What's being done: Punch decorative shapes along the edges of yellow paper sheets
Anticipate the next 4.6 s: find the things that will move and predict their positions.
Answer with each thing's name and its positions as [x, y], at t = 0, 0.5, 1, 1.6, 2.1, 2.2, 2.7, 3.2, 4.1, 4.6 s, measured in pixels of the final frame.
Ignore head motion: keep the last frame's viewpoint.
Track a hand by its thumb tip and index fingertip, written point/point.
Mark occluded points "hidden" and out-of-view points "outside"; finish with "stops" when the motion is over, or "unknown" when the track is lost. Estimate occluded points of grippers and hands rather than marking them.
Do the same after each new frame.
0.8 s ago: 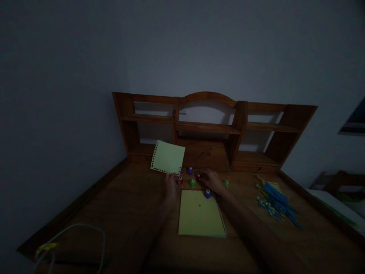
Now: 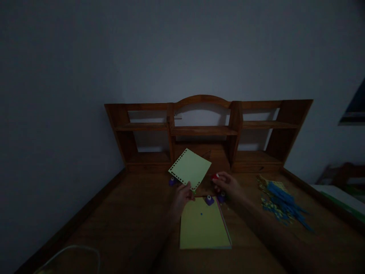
yellow paper sheet with punched edges: [190, 169] [195, 170] [194, 170] [194, 168] [200, 169] [200, 170] [204, 173] stops
red craft punch: [216, 179] [219, 186] [216, 191] [217, 194] [216, 195] [216, 195] [215, 198] stops
left hand: [192, 183]/[194, 185] [202, 194]/[201, 200] [202, 192]/[198, 202] [201, 190]/[199, 199] [202, 193]/[201, 199] stops
right hand: [214, 181]/[215, 176] [220, 191]/[218, 185] [218, 193]/[215, 188] [215, 199]/[218, 193] [213, 203]/[212, 192] [213, 204]/[212, 192] [211, 206]/[211, 197] stops

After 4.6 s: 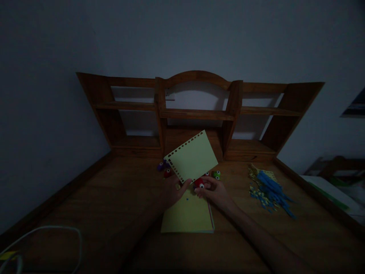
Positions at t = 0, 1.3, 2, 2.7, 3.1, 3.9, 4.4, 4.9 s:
yellow paper sheet with punched edges: [192, 158] [192, 158] [194, 159] [194, 160] [193, 159] [195, 162] stops
left hand: [189, 181]/[187, 183] [189, 181]/[186, 184] [190, 182]/[187, 184] [190, 182]/[188, 182] [190, 182]/[188, 184] [191, 183]/[189, 188] stops

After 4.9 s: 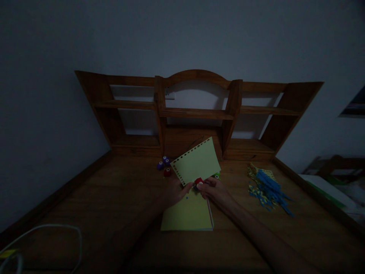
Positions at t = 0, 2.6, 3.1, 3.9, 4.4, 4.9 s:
yellow paper sheet with punched edges: [196, 163] [197, 164] [193, 164] [195, 166] [193, 163] [184, 159]
left hand: [192, 184]/[191, 189] [192, 186]/[194, 181] [193, 185]/[194, 176] [192, 183]/[191, 173] [188, 180]/[188, 172] [187, 175]/[186, 173]

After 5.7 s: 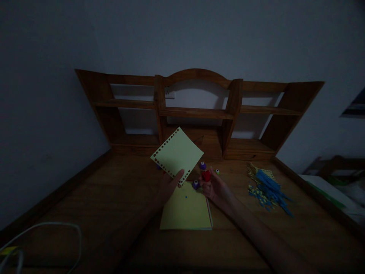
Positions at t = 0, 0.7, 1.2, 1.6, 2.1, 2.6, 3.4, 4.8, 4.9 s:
yellow paper sheet with punched edges: [177, 155] [183, 164] [178, 160] [179, 161] [181, 157] [184, 155] [198, 157] [198, 161] [196, 161]
red craft punch: [206, 175] [202, 179] [204, 178] [205, 177] [198, 181] [198, 180] [197, 180] [202, 181] [201, 181]
purple craft punch: [196, 185] [195, 182] [197, 173] stops
left hand: [183, 171]/[182, 177] [185, 175]/[183, 183] [181, 172]/[180, 182] [183, 173]/[181, 182] [186, 173]/[185, 180] [190, 179]/[187, 181] [189, 178]/[187, 183] [193, 184]/[192, 189] [193, 184]/[194, 185]
right hand: [210, 169]/[203, 175] [205, 173]/[199, 175] unknown

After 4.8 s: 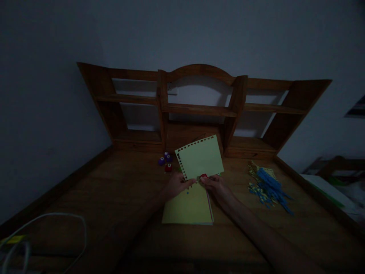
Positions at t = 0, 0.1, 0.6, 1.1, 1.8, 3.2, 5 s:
yellow paper sheet with punched edges: [200, 158] [198, 158] [194, 159] [189, 155] [174, 151] [179, 158] [178, 147]
red craft punch: [204, 177] [203, 178] [201, 178] [197, 180] [205, 178] [193, 186] hidden
left hand: [195, 180]/[193, 185] [195, 180]/[195, 182] [193, 176]/[194, 172] [189, 171]/[190, 169] [179, 163]/[180, 168] [181, 166]/[182, 166] [179, 162]/[180, 168]
right hand: [203, 179]/[204, 181] [202, 179]/[203, 181] [199, 182]/[203, 185] [199, 184]/[196, 182] [206, 173]/[199, 176] [192, 191]/[192, 186] unknown

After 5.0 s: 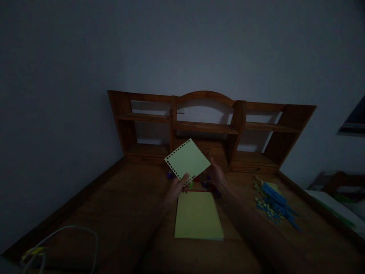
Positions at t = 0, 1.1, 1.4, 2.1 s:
yellow paper sheet with punched edges: [188, 161] [180, 155] [175, 156] [176, 153]
left hand: [189, 175]/[189, 181] [179, 171]/[180, 176] [177, 172]/[178, 174] [180, 172]/[181, 170]

